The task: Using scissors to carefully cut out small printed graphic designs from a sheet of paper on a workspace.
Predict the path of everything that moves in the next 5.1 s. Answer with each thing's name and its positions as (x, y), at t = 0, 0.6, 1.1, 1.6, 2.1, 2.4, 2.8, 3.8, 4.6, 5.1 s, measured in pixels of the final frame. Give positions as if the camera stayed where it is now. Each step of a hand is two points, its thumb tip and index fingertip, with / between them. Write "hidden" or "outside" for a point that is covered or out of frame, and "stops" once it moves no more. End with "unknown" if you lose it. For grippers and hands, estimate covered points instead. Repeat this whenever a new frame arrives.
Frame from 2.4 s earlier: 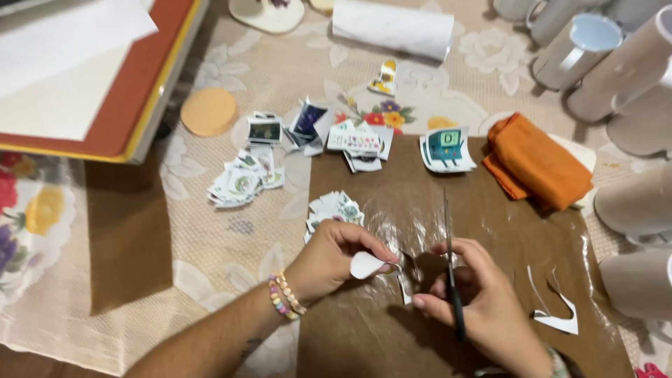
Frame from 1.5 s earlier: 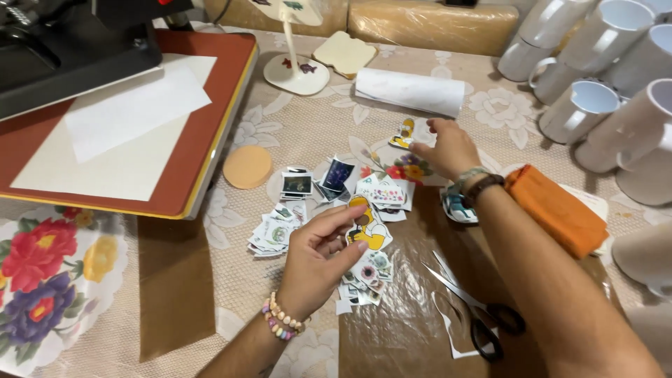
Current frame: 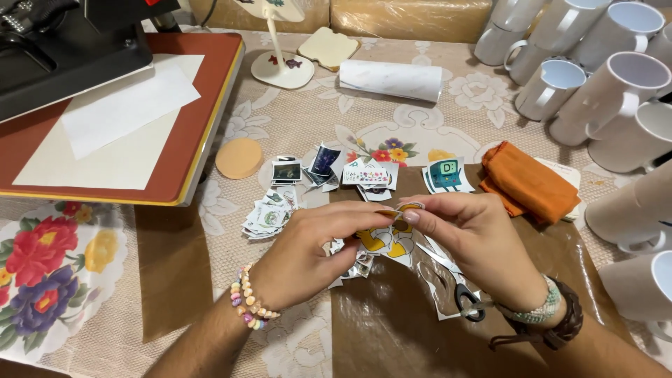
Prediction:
yellow Homer Simpson cutout: (374, 236) (376, 239) (373, 244) (369, 244) (352, 258) (350, 230) (362, 236) (369, 116) stops
yellow Homer Simpson cutout: (401, 233) (404, 236) (398, 245) (394, 242) (391, 243) (394, 247) (375, 231) (382, 115) stops
left hand: (352, 245)/(393, 219) (348, 242)/(390, 223) (337, 248)/(387, 226) (341, 250)/(381, 227) (338, 252)/(328, 237) (336, 231)/(319, 216) (355, 233)/(342, 221) (355, 121)/(359, 112) unknown
right hand: (407, 219)/(397, 207) (405, 215)/(394, 217) (403, 228)/(395, 225) (400, 230)/(393, 221) (396, 225)/(392, 216) (397, 234)/(397, 222) (378, 224)/(384, 214) (386, 112)/(390, 103) (445, 166)/(446, 155) (442, 254)/(437, 236)

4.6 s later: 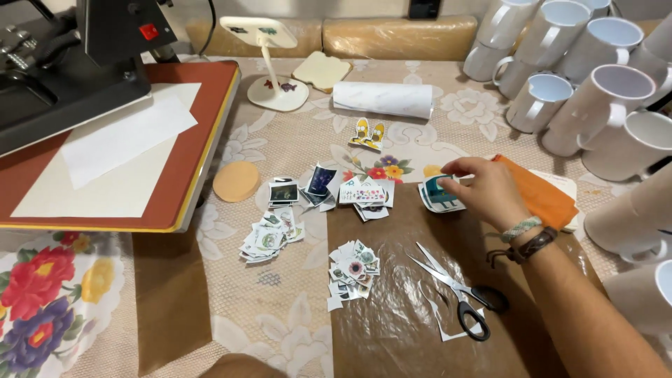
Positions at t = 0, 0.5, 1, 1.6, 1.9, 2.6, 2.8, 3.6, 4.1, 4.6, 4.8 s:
teal BMO robot print: (442, 192) (442, 192) (442, 192) (442, 192) (442, 192) (442, 192) (442, 192) (451, 207) (443, 252) (399, 295) (396, 286)
white paper offcut: (445, 328) (445, 328) (487, 354) outside outside outside stops
curved white paper offcut: (589, 332) (589, 332) (589, 332) (589, 332) (605, 318) stops
right hand: (442, 179)/(443, 169) (445, 270)/(439, 251) (415, 347)/(413, 286) outside/(543, 344) outside/(538, 339) (569, 353)/(562, 329) (475, 255)/(462, 226) (463, 220)/(469, 233) (472, 255)/(469, 264) (466, 287)/(450, 274) (466, 297)/(450, 275)

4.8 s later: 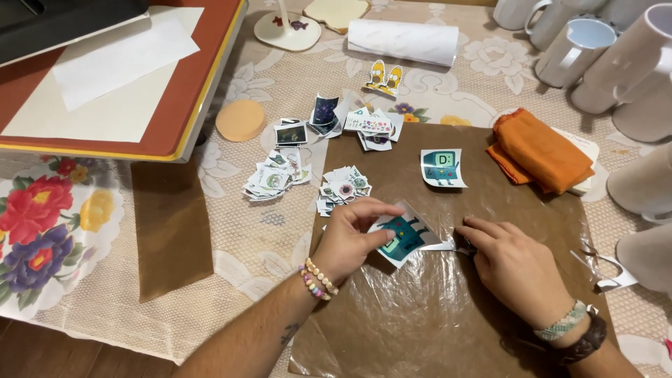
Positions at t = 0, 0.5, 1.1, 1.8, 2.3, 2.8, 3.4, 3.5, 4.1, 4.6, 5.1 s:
black-handled scissors: (449, 245) (461, 263) (466, 256) (437, 270) (444, 258) (444, 259) (442, 262) (441, 262) (446, 257) (450, 257) (451, 255)
teal BMO robot print: (402, 235) (391, 213) (386, 211) (412, 230) (413, 230) (413, 232) stops
left hand: (394, 236)/(401, 216) (394, 227)/(392, 189) (392, 222)/(387, 191) (423, 244)/(402, 209) (424, 242)/(402, 207) (422, 248)/(399, 211) (425, 245)/(400, 209) (424, 246)/(400, 210) (428, 247)/(406, 211) (431, 251)/(409, 213) (430, 254)/(410, 215)
right hand: (472, 252)/(457, 230) (499, 263)/(462, 240) (498, 268)/(480, 246) (404, 296)/(406, 285) (410, 282)/(407, 261) (413, 282)/(408, 262) (406, 282)/(409, 273) (406, 281)/(408, 274) (418, 281)/(418, 275) (418, 275)/(419, 272) (415, 273)/(416, 262)

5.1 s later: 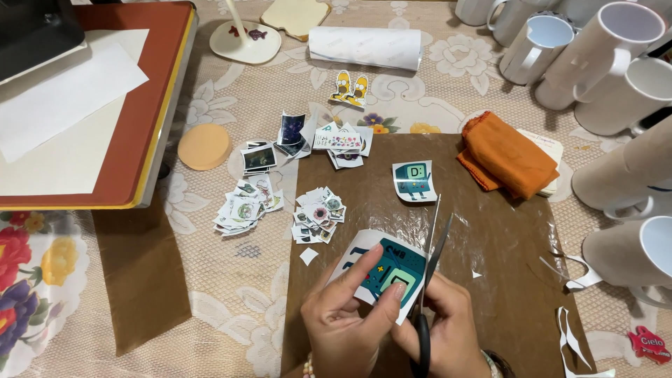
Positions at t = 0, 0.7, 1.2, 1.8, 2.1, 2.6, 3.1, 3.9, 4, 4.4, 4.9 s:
black-handled scissors: (425, 279) (427, 280) (428, 281) (432, 291) (436, 300) (439, 313) (438, 318) (440, 321) (440, 322) (449, 325) (451, 325)
teal BMO robot print: (384, 271) (385, 268) (387, 270) (390, 275) (391, 278) (393, 281) (393, 285) (395, 282) (395, 282) (407, 299) (410, 305)
left hand: (403, 287)/(380, 250) (404, 288)/(381, 247) (404, 290)/(381, 249) (403, 295)/(386, 255) (401, 297)/(396, 258) (397, 302)/(405, 271) (398, 308)/(410, 278) (398, 306)/(412, 277) (398, 306)/(412, 277) (410, 323)/(425, 292) (414, 333)/(427, 298)
right hand: (390, 305)/(391, 291) (393, 303)/(390, 281) (393, 304)/(394, 291) (405, 314)/(413, 318) (409, 329)/(429, 336) (414, 349)/(437, 358) (413, 358)/(437, 367) (412, 359)/(443, 370) (413, 359)/(443, 370) (419, 352)/(434, 363) (420, 350)/(434, 361)

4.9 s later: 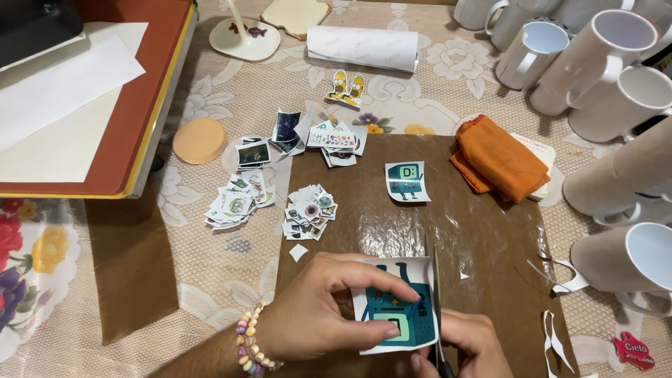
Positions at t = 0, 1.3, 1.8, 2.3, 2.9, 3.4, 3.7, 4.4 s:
black-handled scissors: (437, 325) (445, 304) (450, 303) (454, 310) (450, 325) (442, 323) stops
teal BMO robot print: (395, 303) (413, 280) (415, 277) (417, 285) (411, 285) stops
left hand: (398, 331)/(412, 297) (417, 321)/(416, 276) (424, 315)/(413, 261) (422, 319)/(419, 269) (401, 317)/(423, 277) (386, 320)/(421, 287) (388, 321)/(424, 289) (396, 326)/(419, 287)
right hand: (404, 349)/(418, 360) (414, 315)/(411, 302) (416, 314)/(415, 312) (420, 320)/(415, 308) (427, 346)/(443, 357) (416, 362)/(447, 371) (415, 358)/(442, 364) (415, 355)/(440, 362)

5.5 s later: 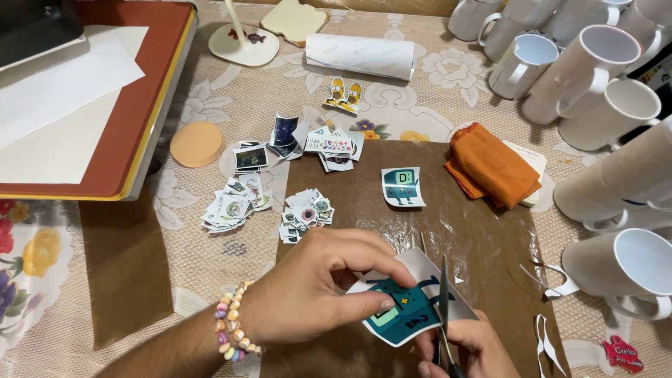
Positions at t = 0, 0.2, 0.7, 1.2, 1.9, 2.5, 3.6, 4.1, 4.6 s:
black-handled scissors: (442, 322) (447, 320) (463, 312) (469, 302) (472, 300) (471, 301) (449, 311) (443, 304) (456, 305)
teal BMO robot print: (405, 300) (410, 303) (428, 316) (439, 325) (444, 327) (441, 324) (396, 255) (393, 289) (412, 310)
left hand: (395, 301)/(412, 286) (402, 306)/(413, 287) (414, 331)/(417, 303) (423, 347)/(424, 314) (427, 350)/(428, 317) (423, 341)/(425, 315) (379, 246)/(386, 235) (380, 301)/(403, 261) (402, 339)/(408, 276)
right hand: (411, 359)/(437, 368) (415, 358)/(437, 368) (434, 365)/(422, 345) (432, 357)/(429, 345) (438, 334)/(442, 350) (422, 340)/(426, 342) (410, 347)/(433, 362) (408, 338)/(430, 353) (409, 347)/(434, 316)

